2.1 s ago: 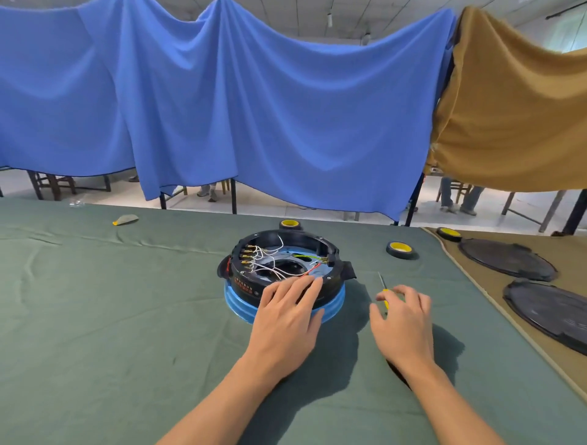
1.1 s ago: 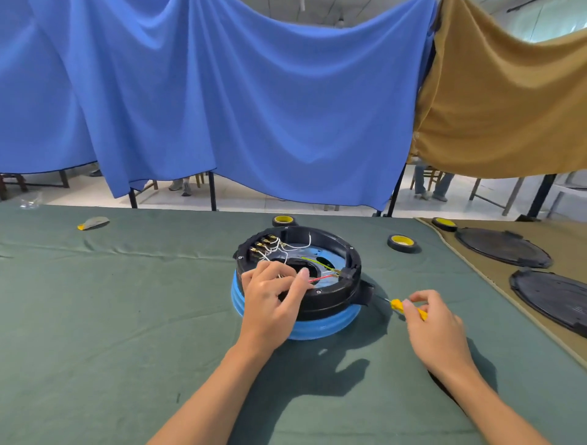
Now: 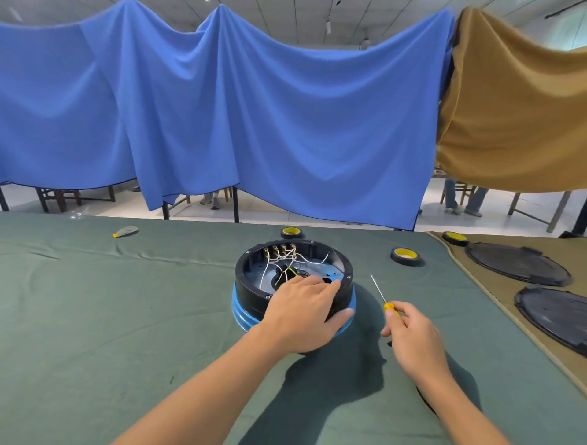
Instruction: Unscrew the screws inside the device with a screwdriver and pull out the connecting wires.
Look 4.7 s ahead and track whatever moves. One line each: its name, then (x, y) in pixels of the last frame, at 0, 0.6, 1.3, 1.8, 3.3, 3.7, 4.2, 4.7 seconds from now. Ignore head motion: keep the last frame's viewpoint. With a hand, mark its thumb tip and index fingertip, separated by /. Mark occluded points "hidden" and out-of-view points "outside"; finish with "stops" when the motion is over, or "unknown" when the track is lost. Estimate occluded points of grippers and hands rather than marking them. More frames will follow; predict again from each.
round black and blue device: (293, 284) (292, 291) (290, 295) (285, 295) (286, 305) stops
yellow-handled screwdriver: (389, 306) (392, 286) (364, 264) (371, 267) (360, 273) (353, 270) (352, 273) (352, 280)
left hand: (351, 305)/(334, 286) (351, 288)/(330, 285) (356, 283)/(336, 282) (343, 306)/(347, 266) (339, 295)/(312, 281) (330, 300)/(303, 274) (330, 301)/(308, 273) (331, 301)/(311, 274)
right hand: (390, 308)/(383, 308) (392, 287)/(384, 285) (359, 263)/(357, 263) (362, 266)/(363, 265) (353, 267)/(349, 273) (361, 260)/(361, 264) (355, 268)/(359, 268) (361, 274)/(360, 285)

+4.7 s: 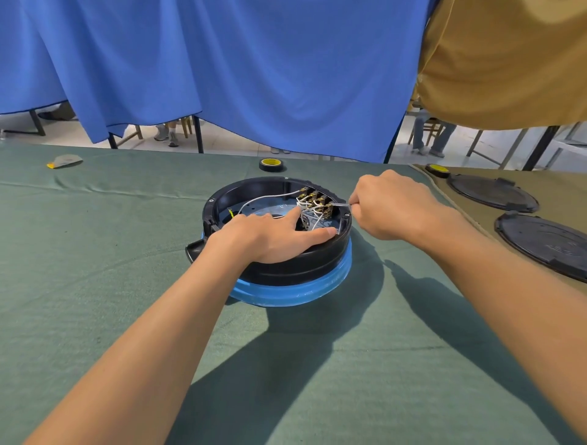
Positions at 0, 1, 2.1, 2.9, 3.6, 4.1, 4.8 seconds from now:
left hand: (335, 228)/(303, 204) (335, 226)/(305, 203) (335, 226)/(305, 203) (334, 227)/(289, 207) (334, 226)/(289, 203) (334, 226)/(289, 203) (336, 228)/(280, 252)
right hand: (362, 200)/(361, 212) (360, 199)/(365, 206) (361, 199)/(365, 208) (366, 196)/(362, 204) (365, 203)/(377, 216) (352, 203)/(360, 211) (356, 194)/(353, 211)

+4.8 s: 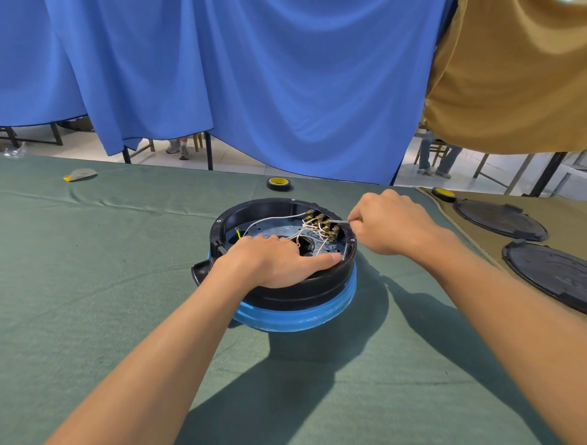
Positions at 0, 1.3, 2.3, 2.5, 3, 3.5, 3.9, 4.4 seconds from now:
yellow-handled screwdriver: (356, 222) (356, 218) (386, 239) (384, 240) (379, 242) stops
left hand: (342, 254)/(284, 275) (339, 257)/(285, 275) (334, 251)/(300, 229) (303, 238)/(293, 249) (297, 228)/(301, 232) (286, 220)/(283, 228) (289, 223)/(288, 229) (307, 223)/(305, 237)
right hand: (362, 219)/(359, 236) (360, 210)/(358, 221) (387, 240)/(375, 247) (385, 240)/(374, 248) (381, 239)/(370, 251) stops

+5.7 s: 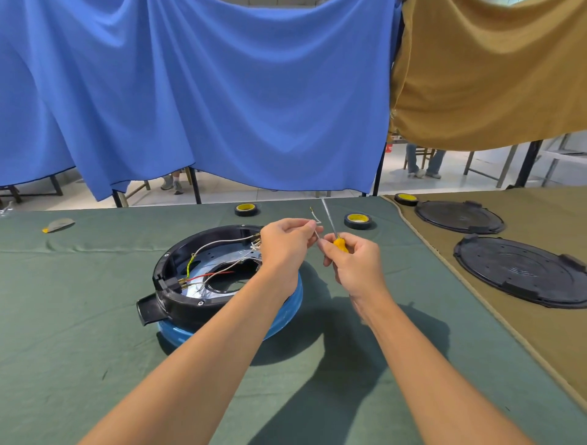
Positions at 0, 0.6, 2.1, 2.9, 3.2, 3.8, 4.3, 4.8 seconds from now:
round black and blue device: (227, 283) (222, 286) (238, 292) stops
yellow-handled screwdriver: (338, 240) (361, 261) (301, 244) (296, 232) (293, 233) (289, 221) (292, 225) (289, 227)
short white wire with brass terminals: (316, 227) (349, 260) hidden (350, 266) stops
left hand: (310, 223)/(314, 221) (301, 260)/(295, 256) (269, 283)/(251, 256) (269, 285)/(254, 253) (269, 286)/(253, 257) stops
right hand: (321, 239)/(319, 248) (358, 260)/(358, 264) (287, 240)/(286, 245) (287, 232)/(287, 236) (283, 232)/(284, 235) (284, 221)/(295, 222) (288, 225)/(286, 228) (286, 226)/(285, 230)

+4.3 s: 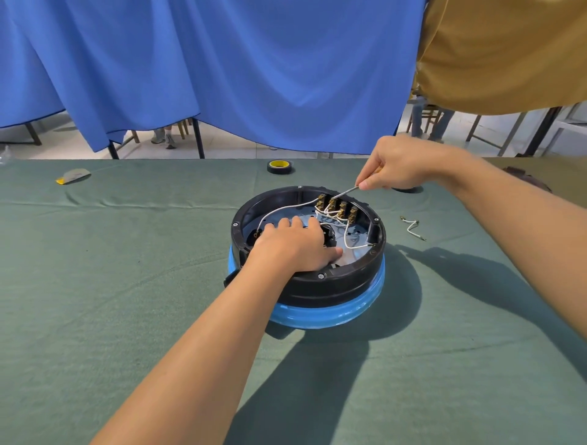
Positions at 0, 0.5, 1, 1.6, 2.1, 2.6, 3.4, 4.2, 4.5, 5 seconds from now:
round black and blue device: (307, 254) (306, 255) (306, 254) (309, 255) (312, 254) (314, 256) (316, 255) stops
yellow-handled screwdriver: (363, 184) (361, 186) (370, 193) (366, 190) (376, 200) (375, 199) (413, 216) (398, 222) (405, 219) (451, 185)
short white wire with brass terminals: hidden hidden hidden hidden hidden hidden hidden hidden (319, 204) (402, 179)
left hand: (341, 247)/(312, 216) (340, 249)/(313, 218) (341, 248)/(313, 216) (340, 248)/(311, 219) (340, 247)/(312, 217) (340, 247)/(312, 215) (338, 247)/(313, 218) (331, 228)/(311, 218) (306, 196)/(308, 205) (405, 178)/(399, 171)
right hand: (359, 184)/(355, 188) (358, 185)/(356, 189) (365, 191)/(361, 198) (363, 189)/(359, 193) (367, 199)/(358, 204) (367, 201)/(361, 208) (407, 209)/(401, 207) (395, 218)/(389, 213) (399, 214)/(392, 212) (438, 183)/(439, 179)

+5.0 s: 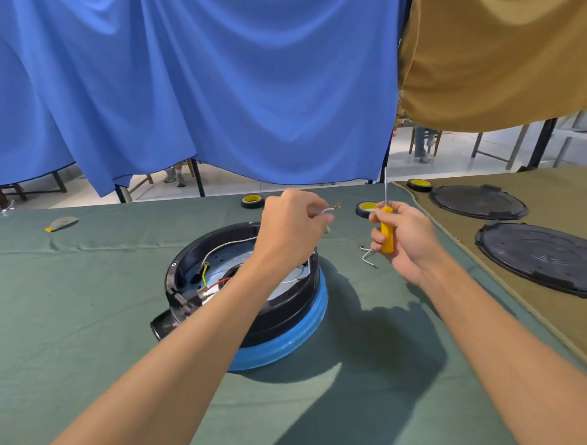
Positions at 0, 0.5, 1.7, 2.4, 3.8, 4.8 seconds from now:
round black and blue device: (244, 292) (244, 292) (244, 292) (251, 296) (259, 318) (259, 319)
yellow-handled screwdriver: (387, 213) (380, 219) (404, 240) (332, 235) (291, 240) (289, 232)
short white wire with brass terminals: (327, 212) (348, 213) (386, 249) hidden hidden hidden
left hand: (328, 211)/(326, 204) (342, 207)/(346, 219) (335, 262)/(327, 242) (254, 239)/(241, 230) (251, 234)/(265, 235) (250, 232)/(266, 235)
right hand: (375, 212)/(375, 209) (354, 224)/(358, 223) (394, 248)/(405, 251) (320, 234)/(323, 241) (281, 235)/(285, 238) (288, 229)/(292, 238)

